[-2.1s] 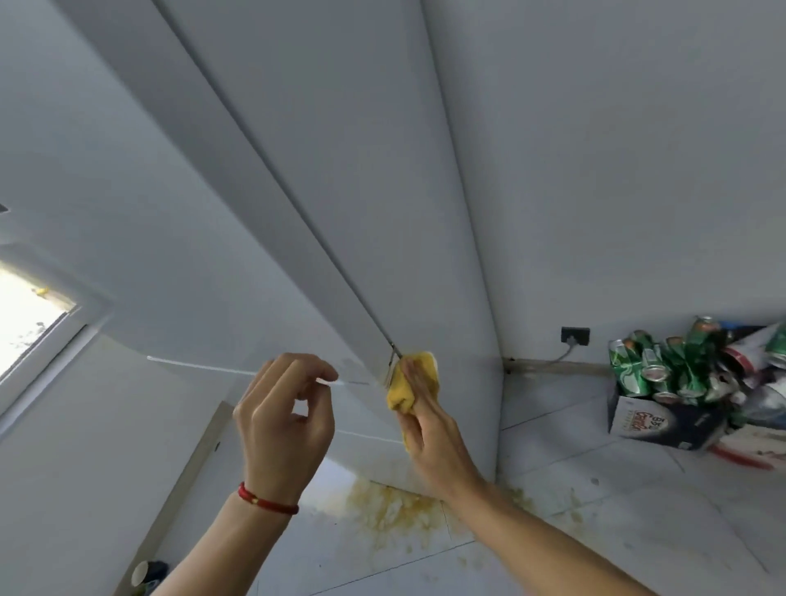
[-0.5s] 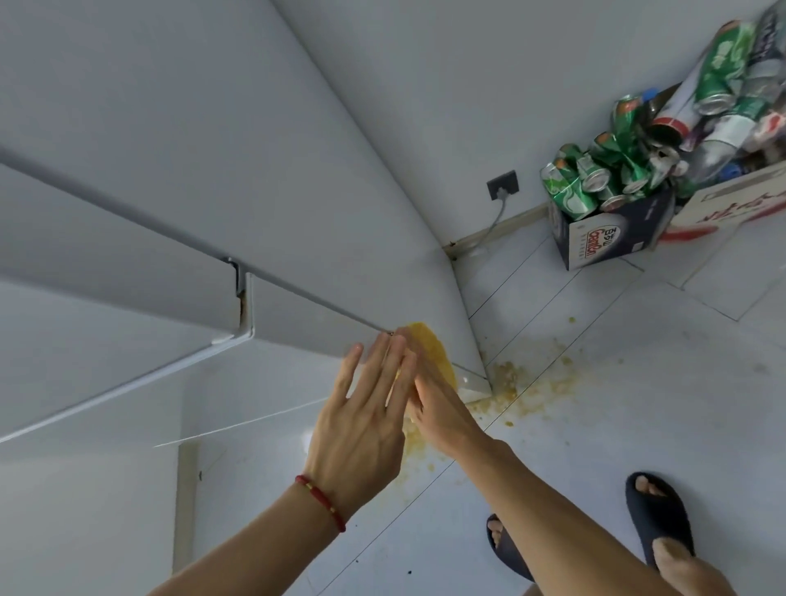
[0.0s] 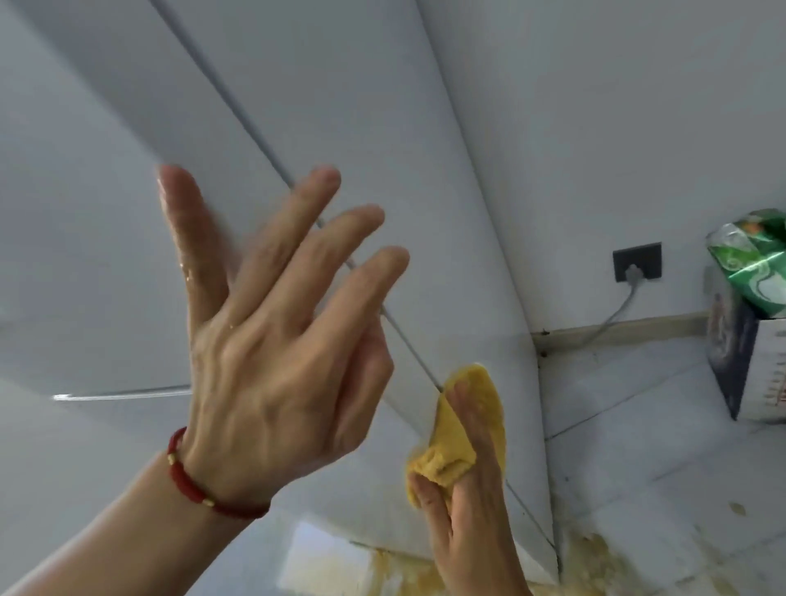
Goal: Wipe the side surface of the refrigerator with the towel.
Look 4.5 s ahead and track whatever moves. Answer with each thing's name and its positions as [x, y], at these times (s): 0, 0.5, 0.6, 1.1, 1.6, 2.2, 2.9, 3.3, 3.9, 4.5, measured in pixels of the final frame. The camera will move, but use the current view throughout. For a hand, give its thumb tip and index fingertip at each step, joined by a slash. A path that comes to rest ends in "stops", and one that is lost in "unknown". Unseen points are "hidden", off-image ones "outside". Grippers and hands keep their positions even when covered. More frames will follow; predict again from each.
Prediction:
yellow towel: [462, 433] [468, 478] [438, 450] [527, 541] [515, 505] [533, 528] [528, 561] [532, 533] [489, 501] [522, 517]
left hand: [349, 297]/[374, 261] [380, 493]/[370, 447] [365, 498]/[347, 456] [454, 498]/[441, 475] [487, 507]/[478, 492] [473, 569]/[479, 557] outside/[479, 579] outside/[454, 560] [434, 592]/[421, 540] [446, 572]/[436, 528]
right hand: [398, 465]/[437, 388] [429, 484]/[463, 418] [395, 451]/[435, 379] [500, 544]/[520, 495] [493, 522]/[506, 476] [512, 538]/[524, 500] [531, 549]/[529, 547] [536, 518]/[523, 512] [505, 501]/[491, 485] [532, 498]/[520, 500]

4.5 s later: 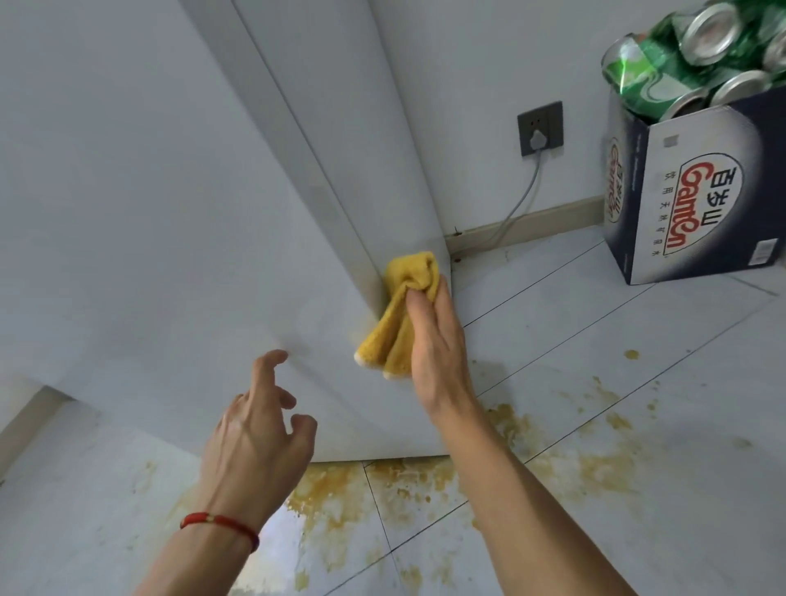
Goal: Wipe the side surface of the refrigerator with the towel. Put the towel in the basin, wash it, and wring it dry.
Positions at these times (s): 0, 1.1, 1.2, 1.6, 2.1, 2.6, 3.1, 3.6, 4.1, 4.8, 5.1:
yellow towel: [400, 313] [414, 429] [387, 437] hidden hidden hidden hidden hidden outside outside outside
left hand: [303, 410]/[290, 351] [273, 493]/[272, 488] [226, 575]/[241, 564] unknown
right hand: [414, 289]/[397, 287] [445, 369]/[398, 382] [420, 356]/[367, 394] unknown

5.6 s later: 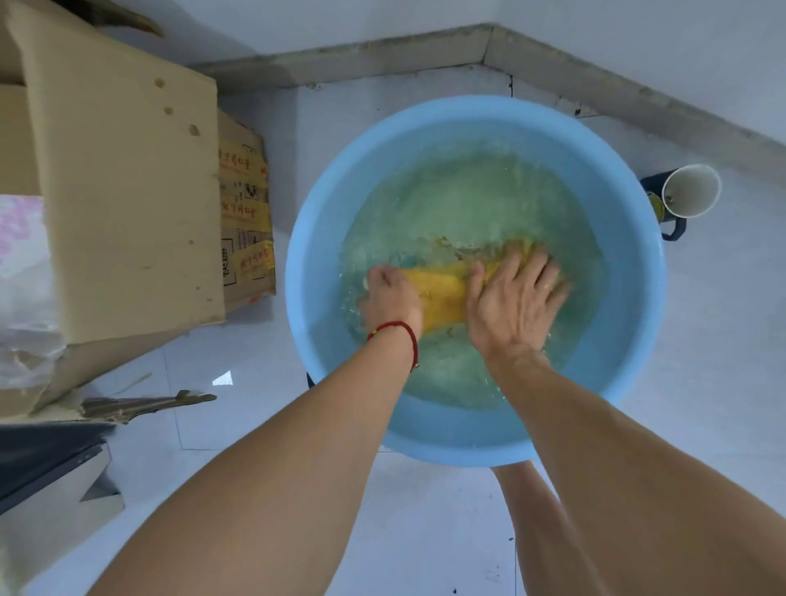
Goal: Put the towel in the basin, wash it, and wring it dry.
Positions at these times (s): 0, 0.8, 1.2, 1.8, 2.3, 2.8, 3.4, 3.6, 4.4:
yellow towel: [448, 292] [444, 290] [446, 293] [538, 297] [530, 310] [653, 384] [489, 345] [490, 396] [546, 345]
left hand: [388, 264]/[390, 266] [413, 246]/[408, 271] [422, 243]/[435, 278] [582, 304]/[594, 285] [538, 451]/[512, 344] [561, 346]/[627, 308] [504, 426]/[498, 376] [473, 481]/[479, 420] [558, 457]/[579, 406]
right hand: [481, 264]/[514, 254] [465, 266]/[472, 246] [446, 238]/[454, 266] [489, 378]/[548, 218] [544, 361]/[533, 177] [711, 232]/[514, 297] [535, 367]/[535, 307] [484, 467]/[490, 341] [579, 365]/[587, 320]

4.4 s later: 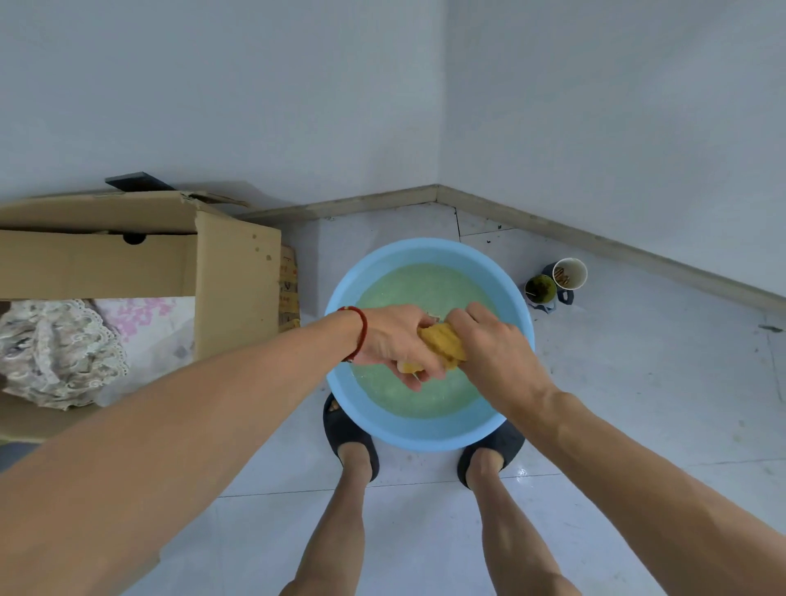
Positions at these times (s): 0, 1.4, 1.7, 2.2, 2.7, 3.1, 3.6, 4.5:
yellow towel: [436, 345] [487, 367] [440, 345] [447, 348] [438, 380] [437, 354] [426, 352] [400, 398]
left hand: [435, 379]/[445, 364] [459, 322]/[470, 324] [410, 328]/[420, 323] [425, 360]/[418, 360] [424, 321]/[437, 326] [427, 317]/[428, 325] [404, 367]/[407, 364] [416, 462]/[415, 378]
right hand: [457, 357]/[455, 336] [491, 325]/[416, 349] [433, 362]/[437, 366] [452, 364]/[456, 346] [417, 397]/[407, 383] [396, 376]/[393, 383] [430, 353]/[427, 334] [413, 453]/[432, 373]

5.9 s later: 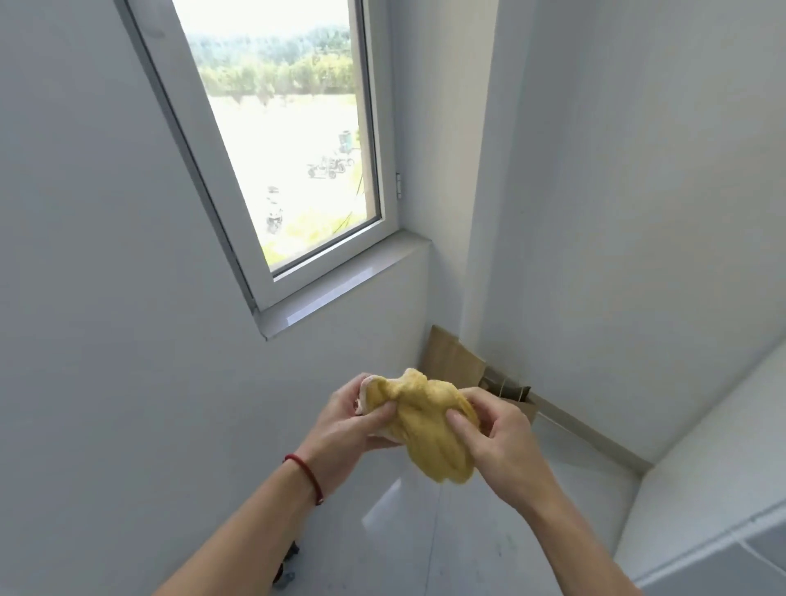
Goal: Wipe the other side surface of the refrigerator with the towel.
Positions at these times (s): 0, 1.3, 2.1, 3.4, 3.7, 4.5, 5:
yellow towel: [422, 420] [638, 303] outside outside hidden hidden outside
left hand: [400, 405]/[398, 400] [656, 259]/[636, 257] outside outside outside outside outside
right hand: [446, 409]/[437, 408] [669, 297]/[709, 302] outside outside unknown

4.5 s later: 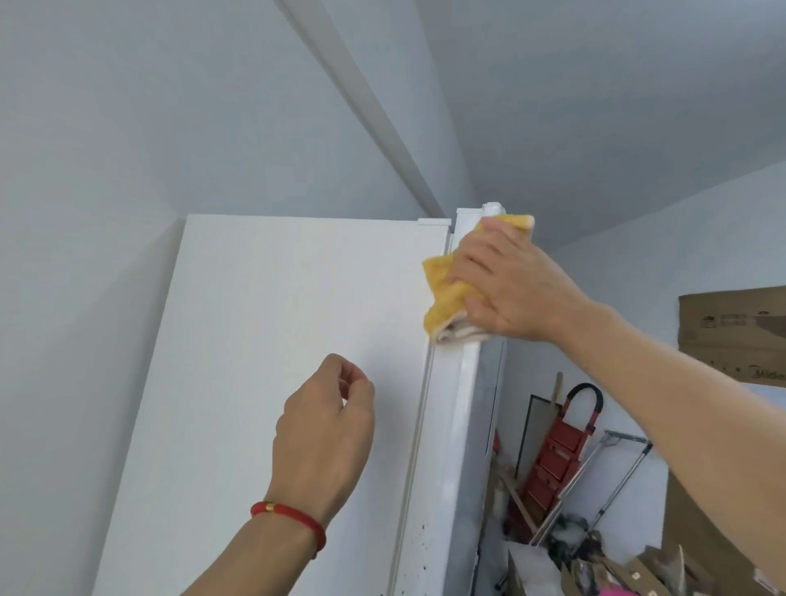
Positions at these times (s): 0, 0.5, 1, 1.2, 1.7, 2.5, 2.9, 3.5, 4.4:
yellow towel: [467, 283] [426, 554] [450, 321] [396, 582] [439, 443] [424, 533] outside outside outside
left hand: [354, 377]/[369, 386] [331, 411]/[351, 418] [293, 486]/[305, 484] [273, 530]/[284, 528] [258, 572]/[272, 562] outside outside outside outside
right hand: [467, 289]/[468, 273] outside/[436, 581] [435, 356]/[424, 317] outside/[371, 569] [435, 466]/[438, 467] [412, 572]/[411, 558] outside outside outside

